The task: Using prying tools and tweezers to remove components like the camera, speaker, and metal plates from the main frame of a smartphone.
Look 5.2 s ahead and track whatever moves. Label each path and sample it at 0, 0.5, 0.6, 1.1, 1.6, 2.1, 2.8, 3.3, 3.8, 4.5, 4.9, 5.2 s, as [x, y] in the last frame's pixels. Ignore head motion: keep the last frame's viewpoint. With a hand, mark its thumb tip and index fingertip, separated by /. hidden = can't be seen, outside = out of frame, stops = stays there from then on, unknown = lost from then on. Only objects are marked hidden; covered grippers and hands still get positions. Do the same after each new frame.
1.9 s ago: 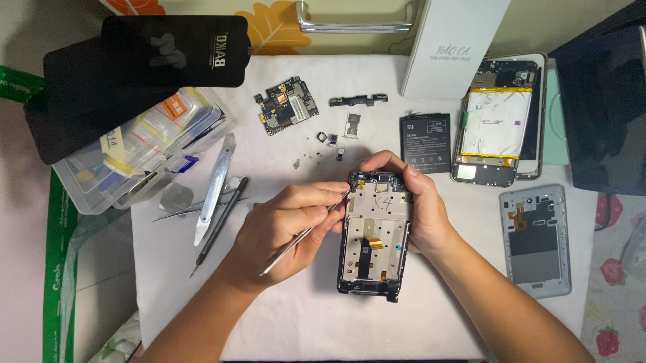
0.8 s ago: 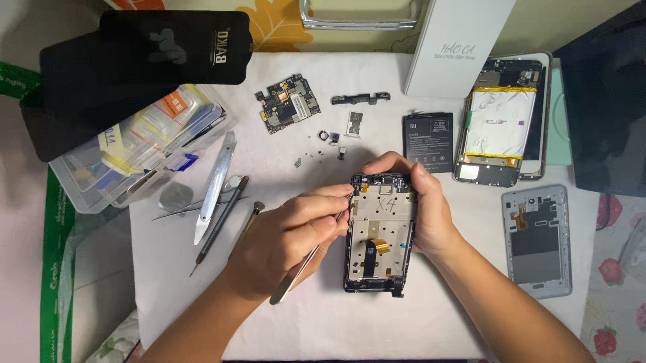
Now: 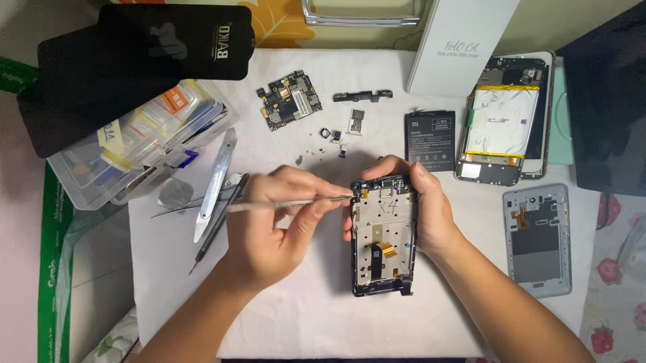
straight steel tweezers with holes: [289, 203] [291, 215] [292, 210] [285, 175] [282, 183] [291, 207] [287, 191] [285, 180] [283, 176] [286, 169] [297, 203] [287, 176]
left hand: [325, 200]/[334, 190] [327, 212]/[314, 204] [324, 207]/[312, 199] [312, 184]/[302, 177] [314, 190]/[301, 180] [324, 203]/[309, 197] [337, 219]/[348, 211] [315, 183]/[306, 174] [314, 179]/[300, 170] [312, 171]/[299, 166] [331, 197]/[317, 191] [314, 173]/[305, 171]
right hand: [412, 166]/[370, 181] [412, 165]/[368, 180] [411, 165]/[368, 181] [411, 167]/[372, 186] [411, 164]/[370, 182] [410, 165]/[370, 181] [406, 162]/[366, 170] [411, 156]/[367, 170] [411, 156]/[368, 169] [411, 154]/[370, 166] [410, 154]/[368, 165] [408, 159]/[355, 165]

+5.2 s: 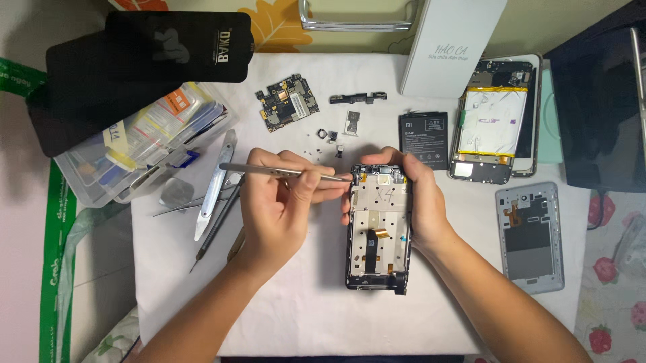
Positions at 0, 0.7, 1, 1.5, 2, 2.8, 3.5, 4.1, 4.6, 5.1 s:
smartphone main frame marked X4: [378, 228] [383, 227] [383, 226] [382, 226] [379, 226] [373, 224] [383, 233] [379, 227] [375, 227] [364, 251]
straight steel tweezers with holes: [286, 173] [291, 165] [288, 166] [291, 171] [289, 174] [310, 216] [307, 206] [283, 192] [217, 217] [229, 211]
flat metal prying tool: [215, 186] [215, 186] [215, 186] [215, 186] [215, 186] [215, 186] [215, 186] [215, 186] [215, 186] [228, 181]
left hand: [312, 170]/[303, 168] [309, 162]/[303, 163] [313, 163]/[300, 162] [318, 167]/[307, 166] [323, 173]/[309, 169] [343, 199]/[333, 205] [341, 196]/[327, 199] [315, 184]/[298, 181] [205, 218]/[195, 208] [226, 209]/[206, 189]
right hand: [402, 158]/[352, 164] [404, 153]/[353, 159] [410, 154]/[355, 162] [410, 154]/[356, 161] [409, 155]/[354, 159] [414, 155]/[363, 152] [417, 152]/[353, 153] [418, 145]/[342, 151] [408, 162]/[346, 157] [393, 201]/[323, 188]

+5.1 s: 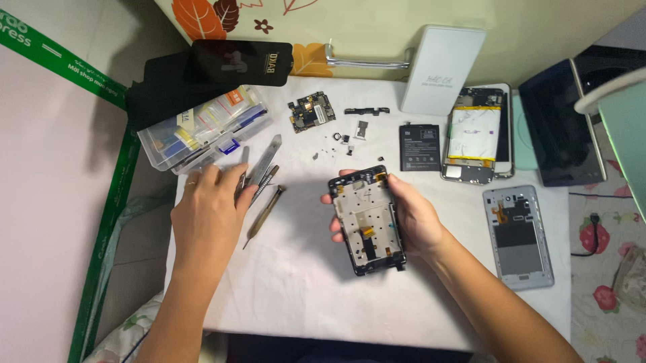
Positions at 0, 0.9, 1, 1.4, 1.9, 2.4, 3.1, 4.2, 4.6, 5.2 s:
smartphone main frame marked X4: [367, 221] [373, 223] [372, 222] [370, 213] [369, 204] [369, 203] [366, 207] [365, 205] stops
flat metal prying tool: [258, 169] [268, 133] [281, 147] [279, 161] [295, 190] [296, 195] [319, 217] [311, 208] [295, 178] [288, 169]
left hand: [255, 189]/[241, 171] [289, 157]/[285, 161] [311, 159]/[296, 151] [315, 171]/[297, 160] [328, 187]/[317, 176] [327, 191]/[318, 183] [335, 204]/[337, 190] [336, 191]/[336, 178] [330, 171]/[324, 165] [320, 168]/[310, 163]
right hand: [391, 176]/[335, 170] [391, 178]/[334, 212] [386, 181]/[338, 201] [386, 176]/[343, 182] [393, 172]/[351, 168] [392, 174]/[352, 169] [390, 176]/[352, 171] [391, 180]/[356, 170] [390, 184]/[358, 168] [397, 178]/[360, 163]

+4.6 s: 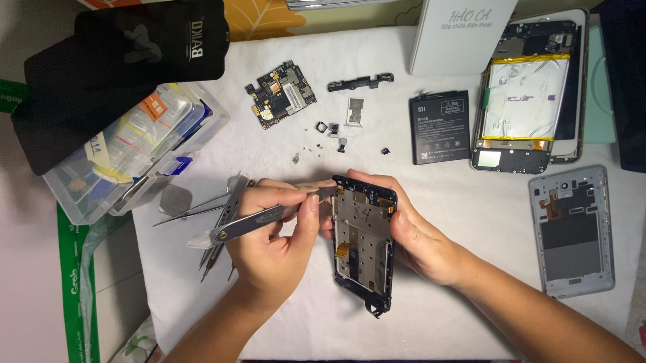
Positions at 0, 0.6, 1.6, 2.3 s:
flat metal prying tool: [261, 218] [253, 199] [257, 237] [245, 203]
left hand: [310, 198]/[299, 195] [297, 190]/[282, 187] [309, 210]/[298, 211] [293, 193]/[276, 190]
right hand: [397, 219]/[351, 178] [408, 204]/[354, 171] [401, 207]/[357, 172] [407, 200]/[356, 170]

